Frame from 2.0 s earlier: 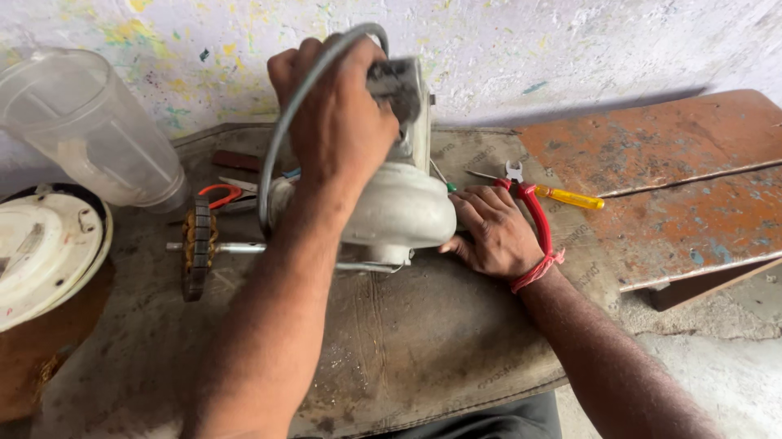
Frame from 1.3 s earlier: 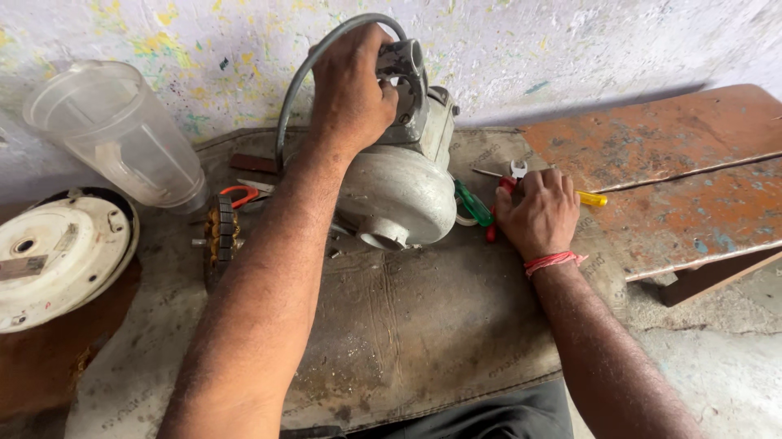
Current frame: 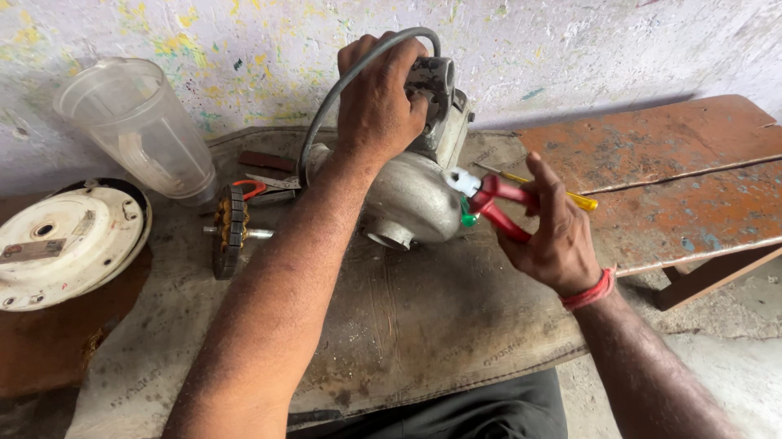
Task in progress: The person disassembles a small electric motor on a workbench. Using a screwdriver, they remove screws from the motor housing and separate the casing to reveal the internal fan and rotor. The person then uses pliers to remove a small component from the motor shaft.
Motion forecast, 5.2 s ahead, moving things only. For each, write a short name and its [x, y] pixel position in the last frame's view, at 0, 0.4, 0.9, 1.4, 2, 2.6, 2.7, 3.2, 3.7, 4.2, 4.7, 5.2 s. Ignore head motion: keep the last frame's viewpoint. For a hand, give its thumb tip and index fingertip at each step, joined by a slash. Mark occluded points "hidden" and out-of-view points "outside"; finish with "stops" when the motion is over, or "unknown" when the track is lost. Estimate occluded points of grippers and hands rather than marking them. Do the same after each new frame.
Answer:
round grey metal fan casing: [409, 199] [406, 198] [410, 198] [408, 199] [411, 197] [413, 197] [414, 195] [413, 192] [425, 198] [416, 191] [425, 195] [428, 286]
red-handled cutting pliers: [492, 196] [511, 187] [548, 169] [490, 198] [486, 196] [538, 166] [485, 195] [509, 181] [497, 180] [490, 191] stops
left hand: [420, 94]/[421, 59] [420, 90]/[421, 55] [421, 91]/[420, 56] [421, 89]/[424, 54] [424, 90]/[422, 54] [428, 90]/[429, 51] [431, 90]/[431, 50] [427, 86]/[431, 49] [454, 137]/[432, 66] [388, 230]/[425, 139] [399, 237]/[428, 138] [399, 340]/[432, 241]
right hand: [504, 219]/[534, 162] [503, 209]/[526, 183] [505, 192]/[533, 173] [498, 214]/[509, 184] [504, 201]/[516, 184] [498, 199]/[526, 172] [492, 212]/[508, 187] [491, 201]/[516, 171] [491, 198]/[517, 174] [418, 89]/[446, 60] [442, 72]/[456, 49] [423, 78]/[446, 37]

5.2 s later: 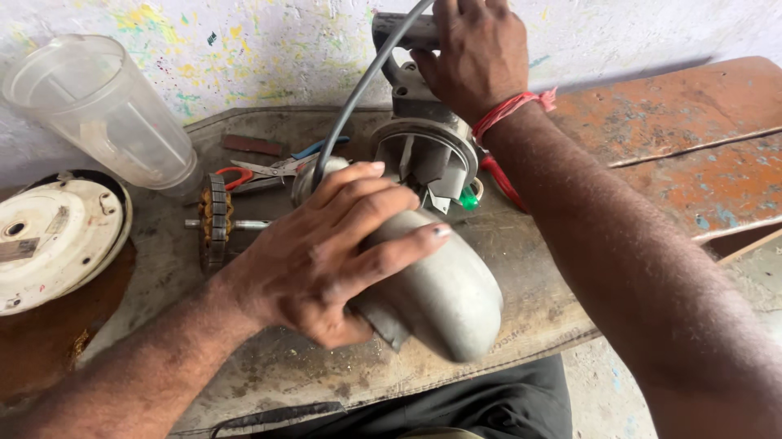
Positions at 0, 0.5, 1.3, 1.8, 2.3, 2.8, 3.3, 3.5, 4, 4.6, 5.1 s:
grey blower motor with handle, fan and cord: [426, 119] [419, 111] [424, 123] [424, 123] [423, 121] [425, 122] [424, 123] [425, 132] [416, 113] [417, 113] [409, 103]
round grey metal fan casing: [428, 283] [376, 218] [507, 261] [569, 201] [547, 150] [552, 136] [545, 127] [539, 127] [543, 118] stops
left hand: [397, 340]/[431, 237] [331, 288]/[267, 151] [384, 246]/[355, 154] [374, 181]/[345, 135] [393, 124]/[387, 103] [393, 136]/[393, 144] [396, 132]/[389, 148] [408, 148]/[387, 159] [406, 111]/[388, 131] [407, 75]/[402, 69] [386, 70]/[382, 59]
right hand: [417, 51]/[442, 3] [431, 80]/[442, 7] [568, 331]/[563, 209] [583, 285]/[593, 235] [556, 212]/[571, 166] [571, 193]/[583, 137] [542, 159]/[566, 125] [533, 154]/[561, 117] [438, 189]/[475, 133] [450, 169]/[462, 118] [452, 177]/[459, 160]

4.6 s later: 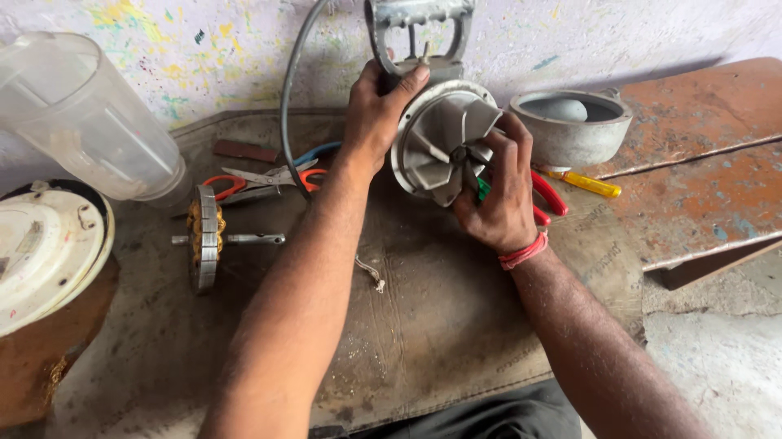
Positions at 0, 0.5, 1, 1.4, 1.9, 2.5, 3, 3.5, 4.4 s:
grey blower motor with handle, fan and cord: [434, 116] [422, 103] stops
left hand: [421, 71]/[412, 64] [396, 65]/[390, 52] [396, 66]/[388, 52] [395, 67]/[387, 54] [395, 69]/[388, 54] [394, 68]/[386, 52] [394, 68]/[384, 53] stops
right hand: [466, 177]/[484, 123] [470, 187]/[477, 168] [479, 183]/[492, 153] [473, 181]/[492, 146] [478, 181]/[485, 158] [463, 178]/[484, 127] [488, 194]/[489, 190] [458, 177]/[476, 124] [459, 180]/[480, 131]

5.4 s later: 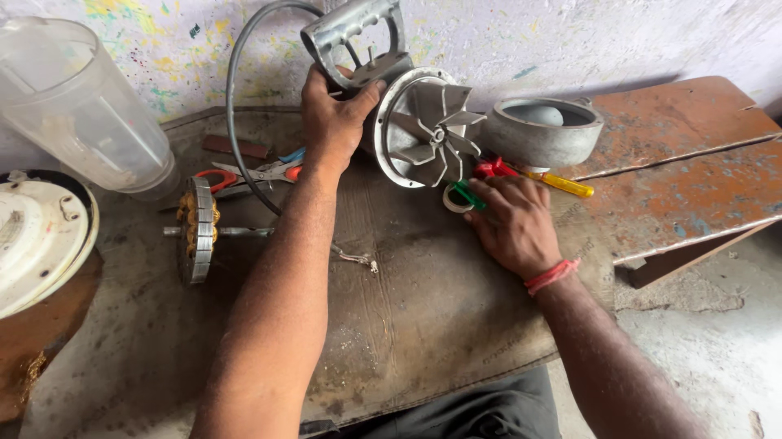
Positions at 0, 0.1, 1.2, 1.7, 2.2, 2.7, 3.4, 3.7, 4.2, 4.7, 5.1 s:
grey blower motor with handle, fan and cord: [397, 110] [396, 112] [391, 153] [399, 153] [393, 149] stops
green-handled screwdriver: [466, 193] [460, 194] [512, 205] [510, 207] [514, 216] [489, 254] [458, 256] [457, 252] [453, 276] [461, 265] [480, 279]
left hand: [378, 86]/[351, 78] [378, 87]/[350, 79] [410, 112]/[357, 89] [401, 135]/[352, 82] [423, 156]/[353, 79] [427, 155]/[339, 86] stops
right hand: [471, 216]/[475, 184] [469, 216]/[468, 184] [518, 195]/[546, 186] [530, 211]/[537, 193] [492, 222]/[493, 213] [467, 236]/[475, 222] [440, 239]/[445, 223] [438, 239]/[444, 225] [437, 244]/[445, 227] [445, 239]/[453, 227] [462, 248]/[468, 239]

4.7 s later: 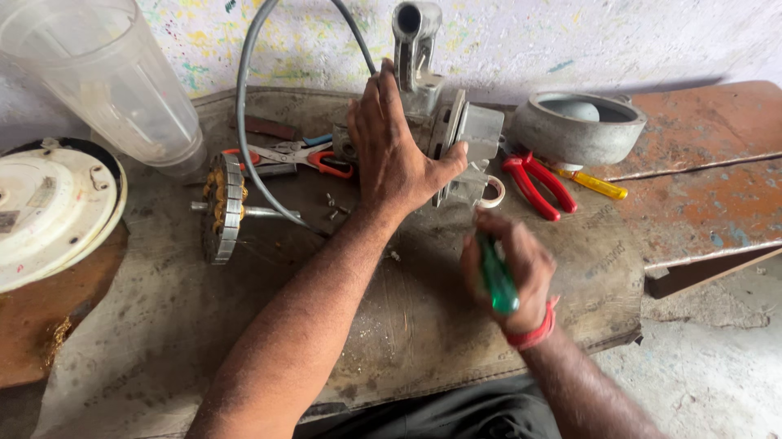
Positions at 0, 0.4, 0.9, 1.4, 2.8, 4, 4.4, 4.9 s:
green-handled screwdriver: [492, 262] [511, 278] [528, 250] [506, 242] [541, 225] [575, 219] [571, 233] [521, 240]
right hand: [476, 234]/[487, 222] [493, 244]/[500, 236] [496, 229]/[502, 217] [486, 226]/[492, 214] [520, 232]/[514, 213] [541, 229]/[530, 208] [532, 238]/[524, 214] [506, 236]/[510, 218]

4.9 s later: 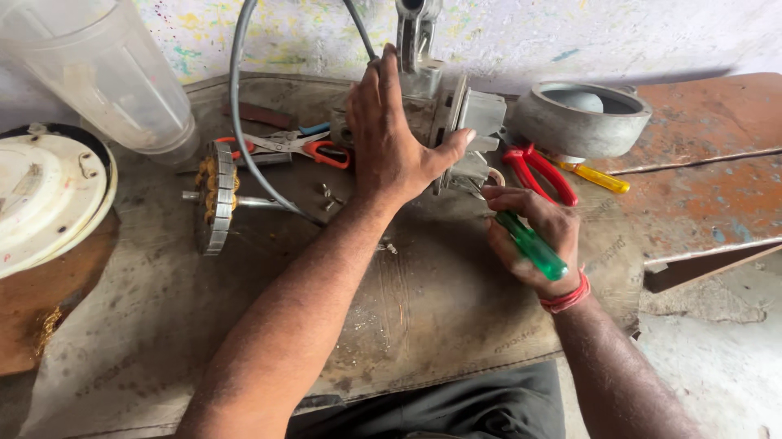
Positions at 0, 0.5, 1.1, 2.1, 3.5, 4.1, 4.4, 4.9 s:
green-handled screwdriver: [518, 233] [539, 253] [525, 243] [519, 237] [516, 233] [511, 232] [527, 245] [523, 247]
right hand: [503, 229]/[507, 211] [496, 227]/[500, 213] [498, 231]/[501, 214] [502, 226]/[509, 209] [489, 215]/[495, 207] [489, 215]/[495, 203] [499, 221]/[501, 214] [496, 213]/[498, 206]

